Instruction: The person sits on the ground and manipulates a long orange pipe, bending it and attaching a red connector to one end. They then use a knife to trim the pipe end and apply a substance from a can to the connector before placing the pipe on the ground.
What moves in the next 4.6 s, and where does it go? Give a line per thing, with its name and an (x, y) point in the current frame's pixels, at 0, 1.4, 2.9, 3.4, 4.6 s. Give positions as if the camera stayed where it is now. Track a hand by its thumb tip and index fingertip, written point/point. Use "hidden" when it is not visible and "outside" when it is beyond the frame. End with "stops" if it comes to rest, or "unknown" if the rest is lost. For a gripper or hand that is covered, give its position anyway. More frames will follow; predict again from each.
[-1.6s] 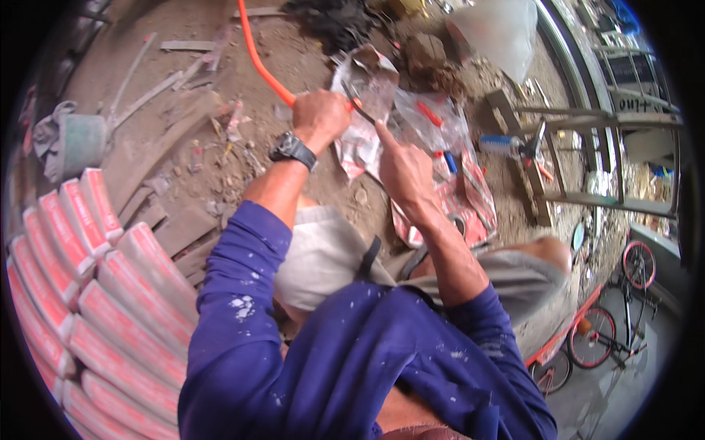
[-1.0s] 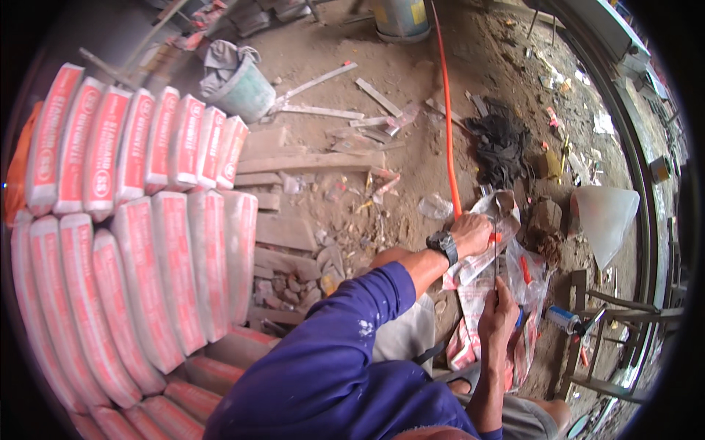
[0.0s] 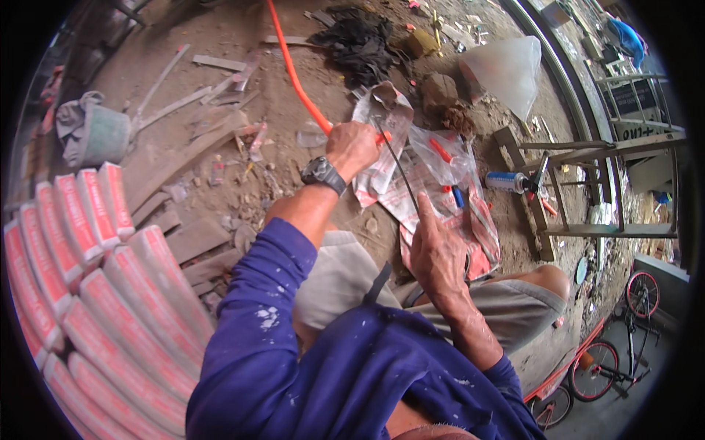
long orange pipe: (295, 82) (304, 94) (291, 90) (300, 91) (312, 95)
hacksaw blade: (400, 167) (378, 123) (373, 132) (388, 155) (386, 144)
left hand: (377, 145)/(366, 141) (379, 151)/(372, 152) (366, 144)/(359, 147) (372, 151)/(365, 153) (377, 150)/(373, 155)
right hand: (421, 233)/(421, 201) (399, 163)/(398, 156) (392, 178)/(392, 168) (402, 199)/(400, 186) (397, 179)/(397, 174)

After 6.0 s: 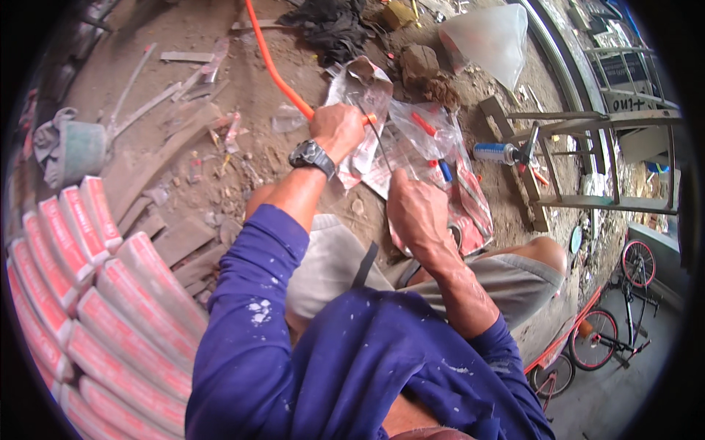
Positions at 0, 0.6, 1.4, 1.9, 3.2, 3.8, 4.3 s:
long orange pipe: (271, 68) (279, 68) (260, 69) (268, 70) (265, 71) (258, 75) (264, 72)
hacksaw blade: (378, 141) (383, 152) (361, 130) (370, 125) (367, 139) (347, 116) (364, 138)
right hand: (399, 190)/(403, 188) (393, 187)/(399, 190) (375, 157)/(380, 162) (389, 153)/(392, 155) (374, 176)/(379, 177) (369, 153)/(373, 157) (378, 167)/(382, 168)

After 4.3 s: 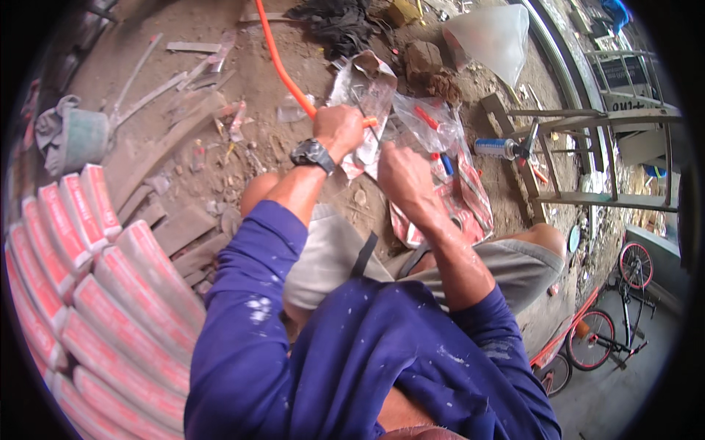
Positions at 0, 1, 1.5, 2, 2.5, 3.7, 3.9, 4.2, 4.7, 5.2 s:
long orange pipe: (275, 62) (292, 61) (290, 66) (294, 63) (292, 65) (291, 64) (302, 59) (300, 64) (299, 62) (291, 64)
hacksaw blade: (371, 129) (383, 120) (389, 133) (378, 103) (385, 132) (394, 133) (385, 107) (388, 108) (386, 107) (392, 136)
left hand: (356, 123)/(350, 126) (366, 125)/(361, 126) (370, 132)/(361, 133) (374, 126)/(363, 126) (372, 124)/(359, 128) (373, 128)/(364, 127) stops
right hand: (384, 157)/(388, 158) (390, 148)/(393, 148) (394, 160)/(397, 159) (391, 143)/(394, 143) (390, 157)/(393, 158) (395, 158)/(399, 156) (392, 149)/(396, 147) (397, 143)/(398, 146) (394, 145)/(397, 145) (394, 163)/(395, 162)

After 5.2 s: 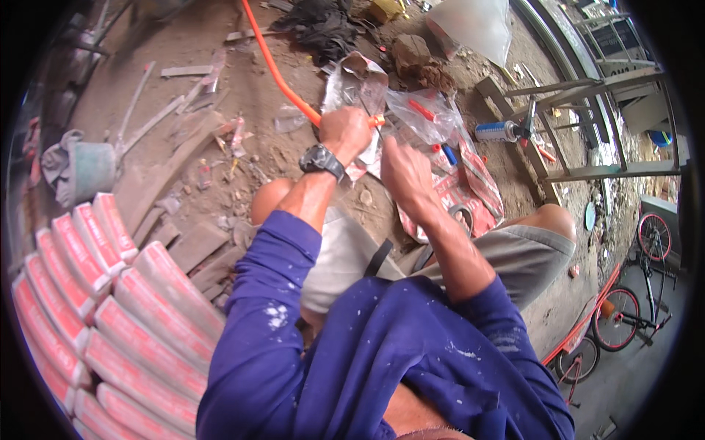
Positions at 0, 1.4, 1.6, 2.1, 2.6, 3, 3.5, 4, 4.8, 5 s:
long orange pipe: (275, 75) (271, 64) (266, 64) (270, 59) (275, 70) (273, 62) (270, 56) (270, 49) stops
hacksaw blade: (379, 130) hidden hidden (382, 143) (397, 172) stops
red pipe connector: (435, 147) (435, 147) (435, 147) (435, 147) hidden hidden hidden (468, 62) (372, 59) (364, 61)
left hand: (368, 123)/(358, 125) (330, 136)/(331, 134) (333, 136)/(331, 133) (367, 136)/(341, 134) (376, 147)/(358, 142) (380, 151)/(381, 130) (387, 144)/(381, 135) (437, 84)/(429, 69) (365, 48)/(365, 50) (364, 54)/(359, 54)
right hand: (389, 157)/(391, 155) (348, 141)/(350, 139) (349, 145)/(356, 150) (395, 160)/(395, 161) (430, 144)/(439, 142) (426, 145)/(428, 143) (446, 139)/(444, 138) (461, 50)/(458, 50) (534, 116)/(552, 126) (519, 125)/(534, 133)

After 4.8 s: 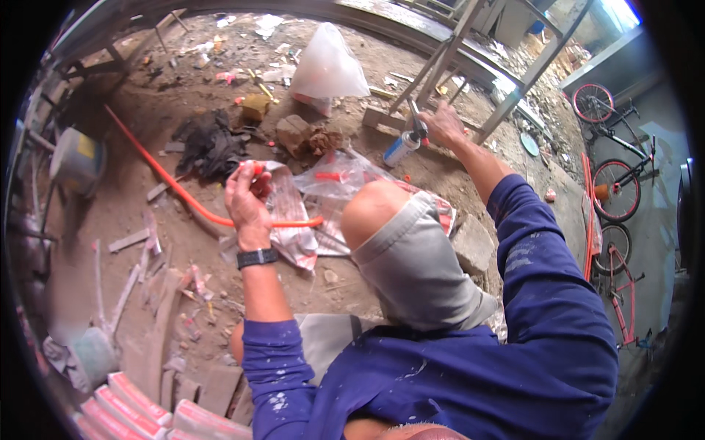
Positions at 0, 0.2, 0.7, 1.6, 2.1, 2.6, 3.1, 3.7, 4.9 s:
red pipe connector: (257, 169) (254, 172) (256, 185) (260, 228) (264, 262) (269, 234) (273, 242) (288, 259) (274, 226)
gas torch with blue canister: (403, 146) (400, 146) (399, 148) (375, 70) (372, 69) (372, 61) stops
left hand: (246, 164)/(248, 165) (249, 168)/(247, 169) (255, 180)/(252, 182) (259, 222)/(255, 225) (265, 252)/(260, 255) (267, 225)/(262, 230) (279, 235)/(269, 235) (297, 256)/(282, 254) (268, 216)/(264, 219)
right hand: (415, 115)/(436, 109) (411, 131)/(428, 125) (408, 137)/(416, 134) (378, 54)/(382, 54) (375, 57)/(379, 54) (367, 56)/(371, 48) outside outside outside

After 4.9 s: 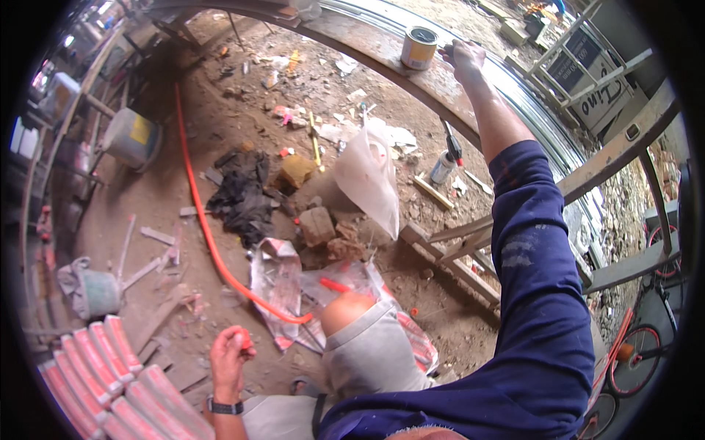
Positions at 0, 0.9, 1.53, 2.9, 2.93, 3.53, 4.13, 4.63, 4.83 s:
red pipe connector: (242, 340) (240, 256) (212, 308) (197, 334) (197, 334) (218, 341) (226, 329) (228, 347) (212, 323)
wire glue applicator: (438, 47) (356, 133) (234, 292) (228, 322) (228, 321) (240, 334) (444, 40) hidden hidden
left hand: (238, 335)/(239, 328) (234, 267)/(235, 251) (206, 322)/(207, 300) (206, 344)/(189, 332) (206, 344)/(189, 333) (224, 346)/(208, 346) (229, 337)/(220, 327) (228, 353)/(218, 342) (210, 335)/(205, 324)
right hand: (453, 40)/(451, 43) (391, 58)/(386, 60) (266, 288)/(266, 287) (251, 320)/(257, 320) (252, 319)/(257, 319) (254, 320)/(261, 327) (450, 43)/(447, 46) (438, 15)/(443, 28) (434, 32)/(433, 38)

